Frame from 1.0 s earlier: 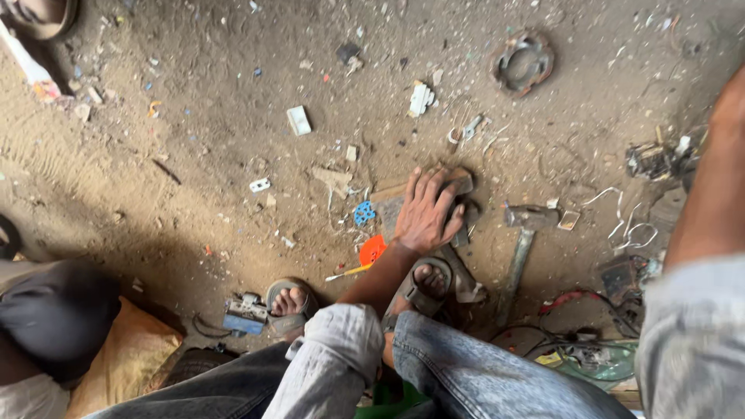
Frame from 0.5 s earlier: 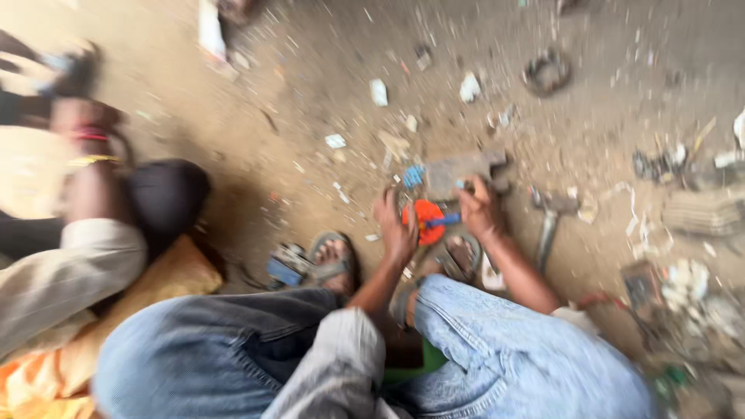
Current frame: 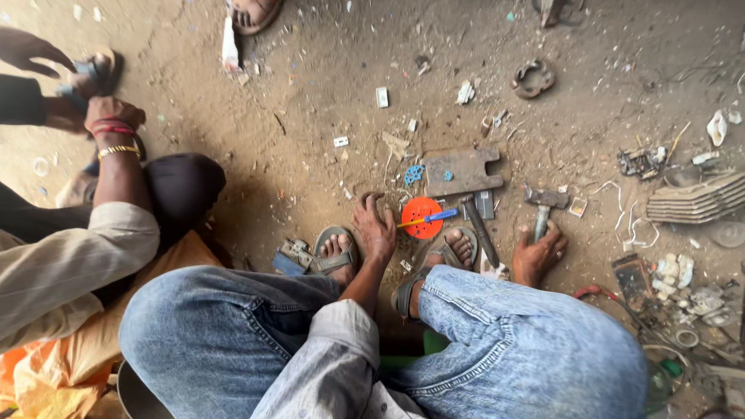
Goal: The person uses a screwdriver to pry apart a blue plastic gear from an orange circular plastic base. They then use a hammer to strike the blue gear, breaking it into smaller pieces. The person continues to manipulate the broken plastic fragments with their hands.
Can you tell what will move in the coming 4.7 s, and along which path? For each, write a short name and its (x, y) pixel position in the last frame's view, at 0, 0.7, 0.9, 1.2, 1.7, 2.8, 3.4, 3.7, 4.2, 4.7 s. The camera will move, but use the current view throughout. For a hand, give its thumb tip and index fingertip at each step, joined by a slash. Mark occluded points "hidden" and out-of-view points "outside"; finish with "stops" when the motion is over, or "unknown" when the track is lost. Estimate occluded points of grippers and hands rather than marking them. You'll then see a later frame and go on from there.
metal-handled hammer: (544, 211) (462, 189) (466, 184) (475, 184) (497, 180) (546, 234) stops
small blue plastic piece: (448, 176) (448, 176) (448, 176) (448, 176) (448, 176) (498, 176) (516, 219) (512, 220) (517, 232) (524, 243)
left hand: (389, 207)/(379, 193) (384, 200)/(374, 188) (383, 200)/(370, 188) (384, 197)/(375, 185) (400, 197)/(393, 180) (496, 188)/(493, 178) (510, 236)/(519, 223) (503, 229)/(509, 218) (501, 245)/(508, 239) (506, 258)/(508, 256)
right hand: (524, 222)/(544, 217) (469, 214)/(477, 190) (470, 211)/(478, 189) (475, 209)/(485, 186) (498, 209)/(507, 192) (510, 194)/(510, 173) (533, 252)/(538, 245) (526, 253)/(533, 249) (529, 259)/(529, 238) (534, 258)/(525, 243)

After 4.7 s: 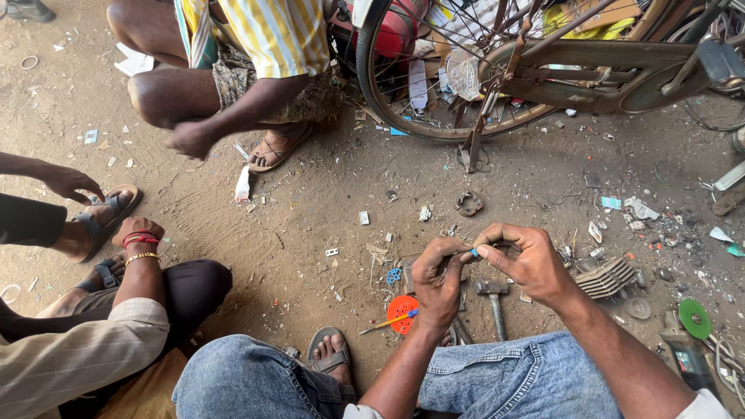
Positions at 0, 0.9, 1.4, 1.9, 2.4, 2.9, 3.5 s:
orange plastic disc: (404, 314) (404, 314) (404, 314) (404, 314) (404, 314) (404, 314) (424, 297)
left hand: (465, 251)/(466, 249) (452, 243)/(458, 245) (263, 292)/(261, 277) outside (254, 366)/(254, 342) (251, 280)/(254, 259) (350, 288)/(354, 264)
right hand: (481, 252)/(475, 249) (462, 239)/(464, 232) (320, 276)/(317, 272) (383, 242)/(383, 240) (519, 223)/(521, 223) (434, 315)/(427, 300) (419, 325)/(404, 298)

